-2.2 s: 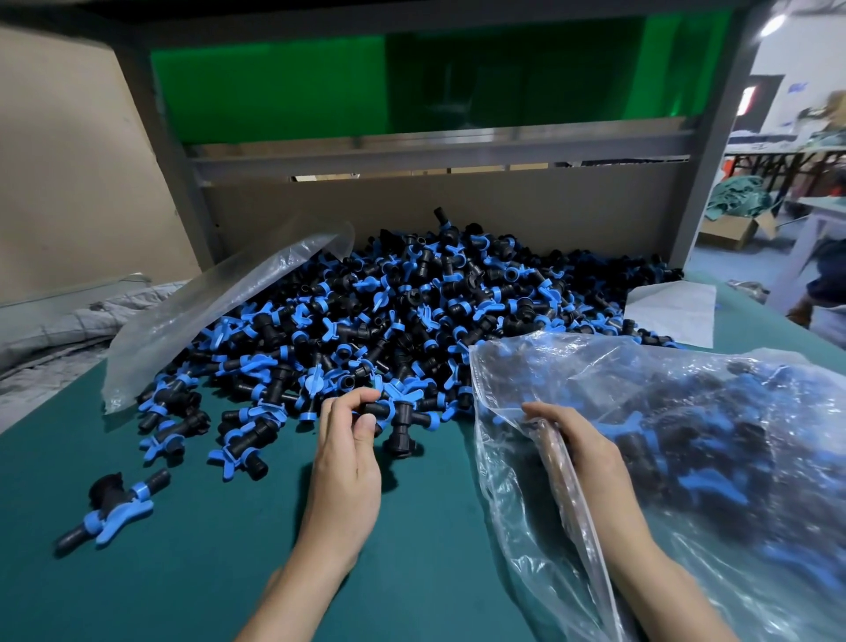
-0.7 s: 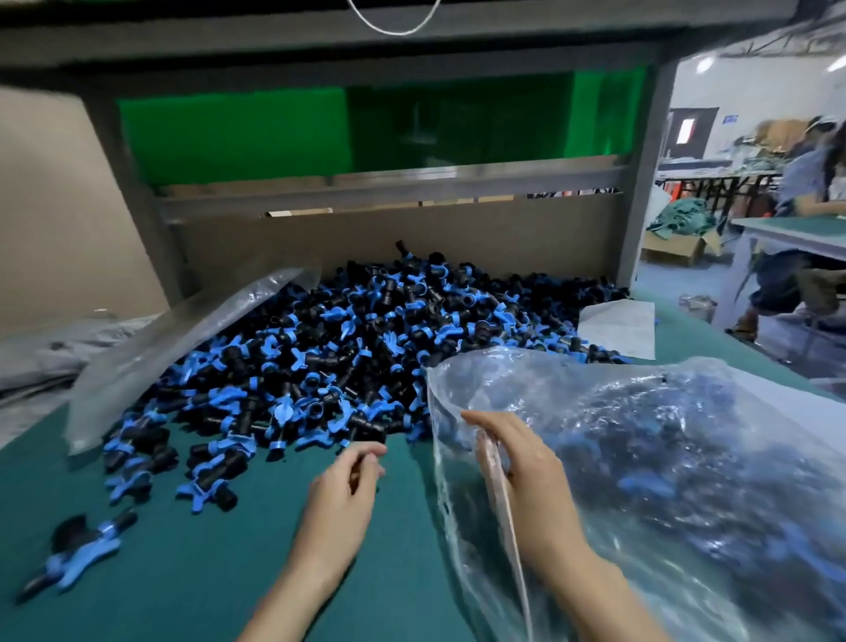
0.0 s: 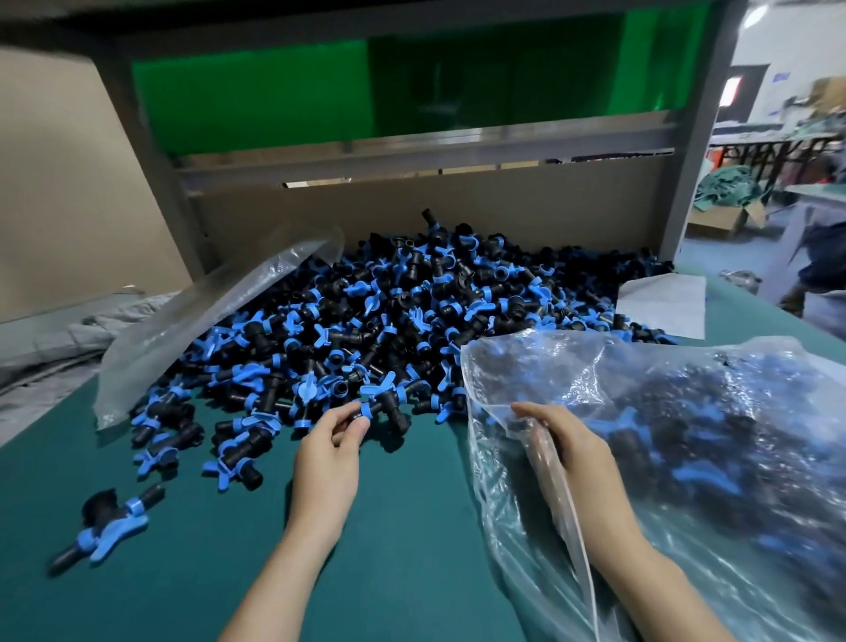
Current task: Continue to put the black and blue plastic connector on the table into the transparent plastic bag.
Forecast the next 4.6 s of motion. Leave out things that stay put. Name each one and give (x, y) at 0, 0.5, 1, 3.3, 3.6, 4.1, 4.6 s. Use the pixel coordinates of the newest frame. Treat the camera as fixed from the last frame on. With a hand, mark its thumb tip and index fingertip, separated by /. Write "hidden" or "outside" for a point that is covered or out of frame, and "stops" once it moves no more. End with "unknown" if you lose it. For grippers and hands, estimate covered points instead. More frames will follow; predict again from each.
transparent plastic bag: (661, 470) (661, 468) (656, 467) (698, 476) (651, 463) stops
black and blue plastic connector: (386, 401) (386, 394) (338, 396) hidden hidden hidden hidden
left hand: (360, 416)/(361, 404) (359, 406)/(381, 429) (330, 410)/(356, 408) (406, 434)/(425, 433) (309, 413)/(298, 397) (319, 400)/(316, 397) (355, 405)/(344, 388)
right hand: (537, 449)/(512, 410) (535, 441)/(512, 411) (534, 437)/(512, 410) (522, 433)/(501, 395) (534, 445)/(510, 410) stops

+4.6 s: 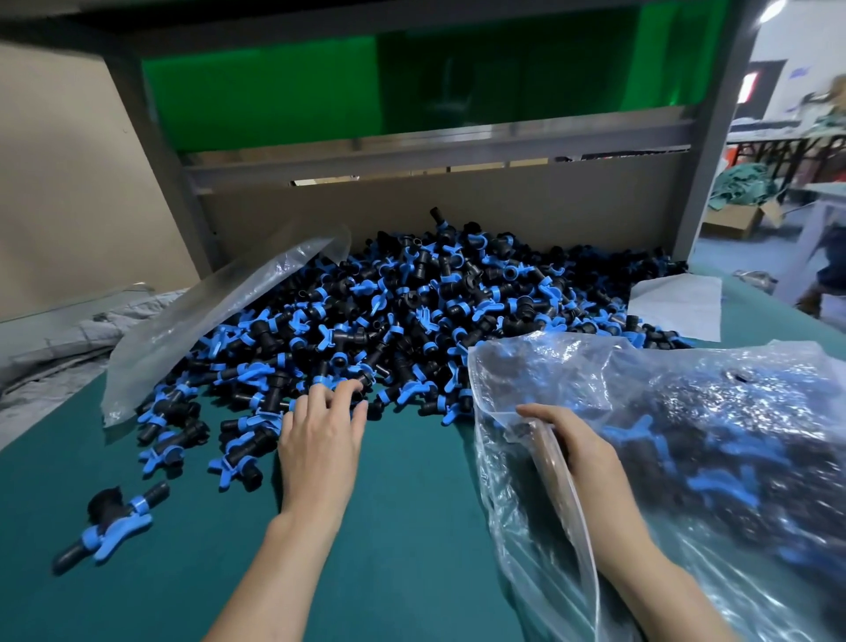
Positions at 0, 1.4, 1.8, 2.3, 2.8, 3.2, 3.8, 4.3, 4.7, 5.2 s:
transparent plastic bag: (664, 470) (662, 476) (669, 477) (686, 483) (683, 483) (679, 483) (707, 490) (819, 514) (781, 514) (687, 489)
black and blue plastic connector: (341, 392) (349, 388) (405, 404) (461, 424) (453, 427) (437, 427) (452, 425) hidden hidden hidden
left hand: (361, 406)/(350, 389) (351, 415)/(361, 411) (371, 410)/(386, 419) (422, 427)/(433, 430) (417, 434)/(421, 417) (410, 433)/(412, 413) (412, 430)/(419, 418) unknown
right hand: (540, 454)/(519, 414) (544, 452)/(519, 415) (532, 439)/(516, 413) (508, 445)/(493, 420) (514, 438)/(503, 422) (532, 422)/(518, 414) (559, 399)/(544, 381) (563, 355)/(542, 336) (550, 386)/(531, 370) (554, 428)/(539, 410)

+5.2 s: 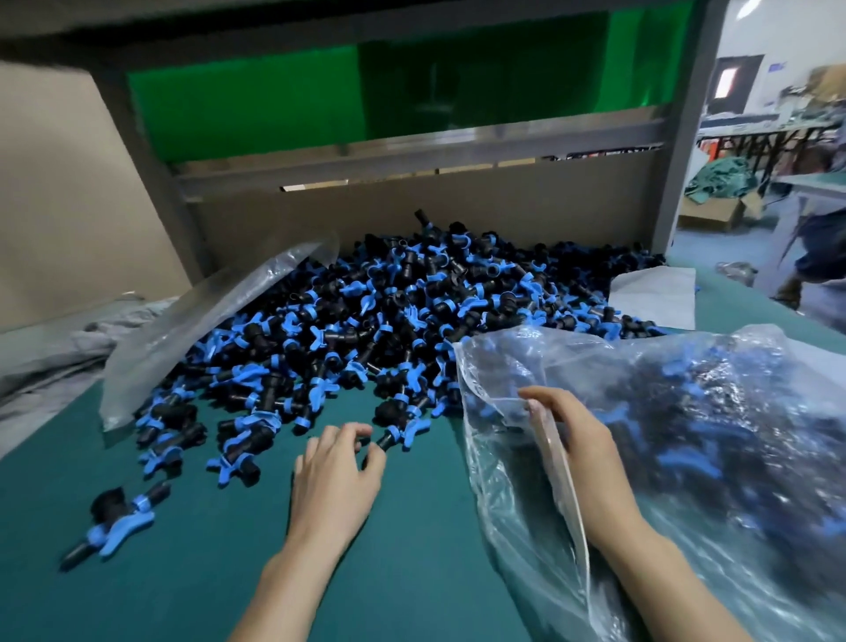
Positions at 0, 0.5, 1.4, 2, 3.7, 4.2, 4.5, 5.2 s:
transparent plastic bag: (654, 463) (650, 464) (646, 464) (645, 462) (716, 481) (645, 451) stops
black and blue plastic connector: (400, 422) (382, 405) (368, 400) (393, 402) hidden hidden hidden hidden
black and blue plastic connector: hidden hidden hidden hidden (397, 387) (397, 387) (389, 393) (381, 404)
left hand: (374, 442)/(369, 428) (342, 413)/(364, 439) (327, 411)/(356, 437) (362, 423)/(367, 410) (547, 439)/(560, 422) (403, 413)/(384, 407) (390, 396)/(384, 408) (341, 407)/(349, 452)
right hand: (534, 413)/(520, 397) (535, 421)/(519, 399) (534, 416)/(520, 400) (534, 418)/(520, 400) (530, 359)/(511, 344) (505, 414)/(490, 408) stops

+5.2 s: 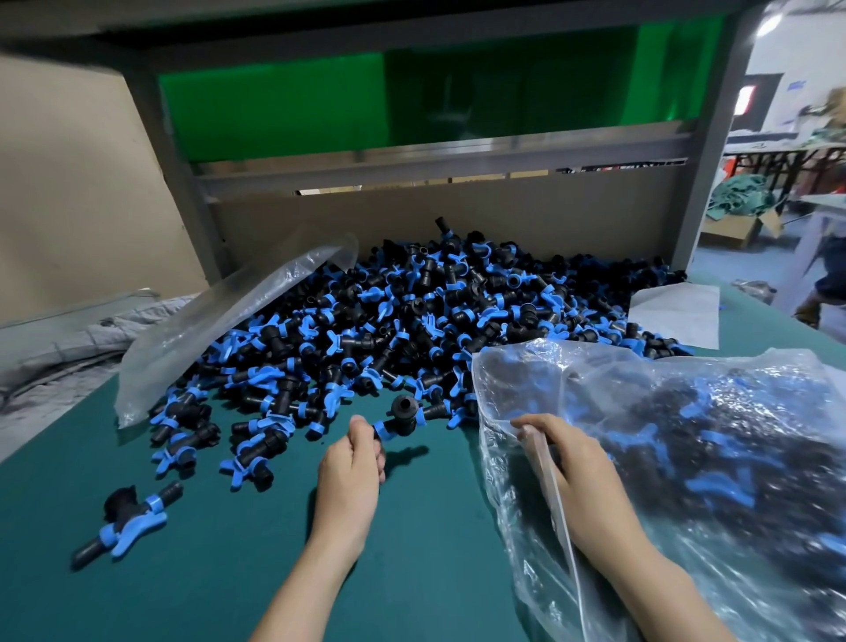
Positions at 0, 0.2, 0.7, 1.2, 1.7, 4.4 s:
transparent plastic bag: (668, 477) (666, 479) (662, 475) (663, 480) (665, 482) (751, 512)
black and blue plastic connector: (403, 414) (403, 413) (402, 400) (414, 409) (425, 427) hidden
left hand: (359, 414)/(365, 461) (360, 415)/(370, 464) (382, 424)/(383, 418) (396, 431)/(392, 418) (400, 435)/(396, 424) (468, 437)/(485, 435)
right hand: (528, 432)/(511, 427) (528, 433)/(511, 428) (529, 433)/(511, 430) (530, 433)/(511, 427) (530, 433)/(512, 428) (543, 404)/(523, 390)

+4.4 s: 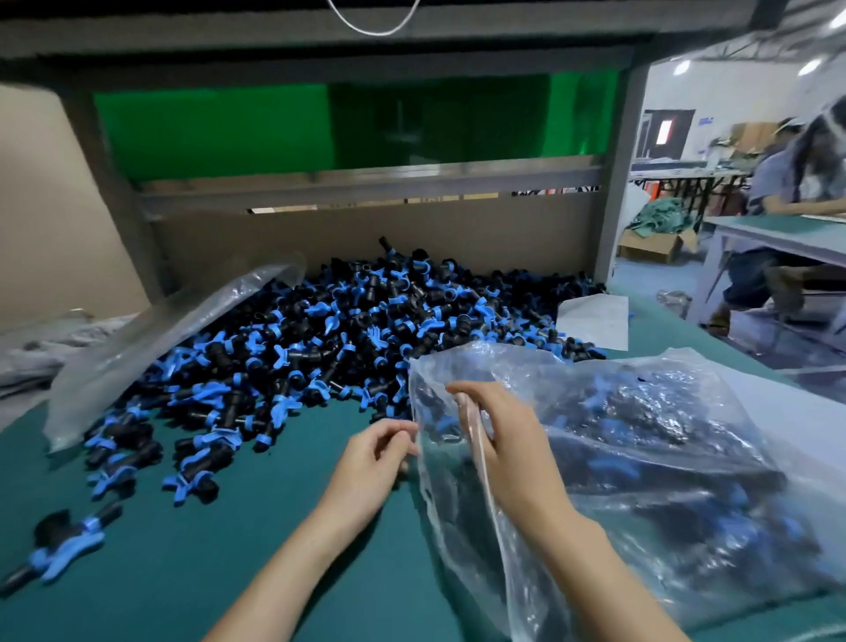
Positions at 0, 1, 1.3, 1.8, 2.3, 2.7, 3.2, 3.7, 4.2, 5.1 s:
transparent plastic bag: (621, 477) (584, 458) (584, 461) (574, 461) (570, 462) (570, 460) (560, 458) (556, 455) (554, 457) (575, 457)
black and blue plastic connector: hidden (354, 412) (338, 408) (345, 413) (346, 415) (344, 409) (339, 405) (333, 416) (348, 442) (379, 415)
left hand: (404, 437)/(419, 433) (327, 422)/(328, 417) (311, 426)/(313, 416) (319, 429)/(319, 417) (320, 427)/(322, 415) (314, 425)/(317, 412) (304, 417)/(317, 418) (286, 410)/(307, 438) (305, 412)/(293, 459) (345, 420)/(356, 425)
right hand: (463, 401)/(448, 389) (483, 417)/(468, 414) (481, 420)/(468, 417) (478, 420)/(469, 419) (479, 420)/(470, 419) (479, 421)/(471, 419) (479, 421)/(470, 419) (478, 422)/(469, 419) (478, 424)/(469, 419) (484, 411)/(470, 405)

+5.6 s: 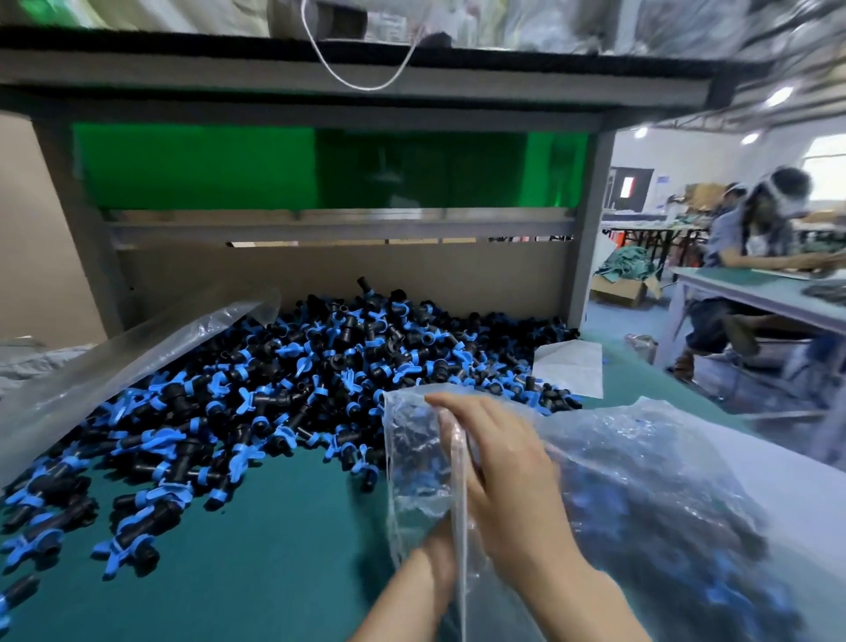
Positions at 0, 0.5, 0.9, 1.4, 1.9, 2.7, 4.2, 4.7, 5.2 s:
transparent plastic bag: (595, 523) (570, 507) (551, 519) (547, 512) (552, 519) (552, 519) (577, 518) (625, 535) (603, 540)
black and blue plastic connector: hidden hidden hidden (191, 486) (307, 473) (338, 468) (387, 486) hidden hidden
right hand: (442, 425)/(427, 397) (458, 461)/(440, 437) (469, 469)/(456, 445) (468, 472)/(455, 449) (468, 470)/(455, 450) (466, 468)/(455, 453) (474, 452)/(456, 437) (476, 415)/(449, 382) (467, 447)/(452, 428)

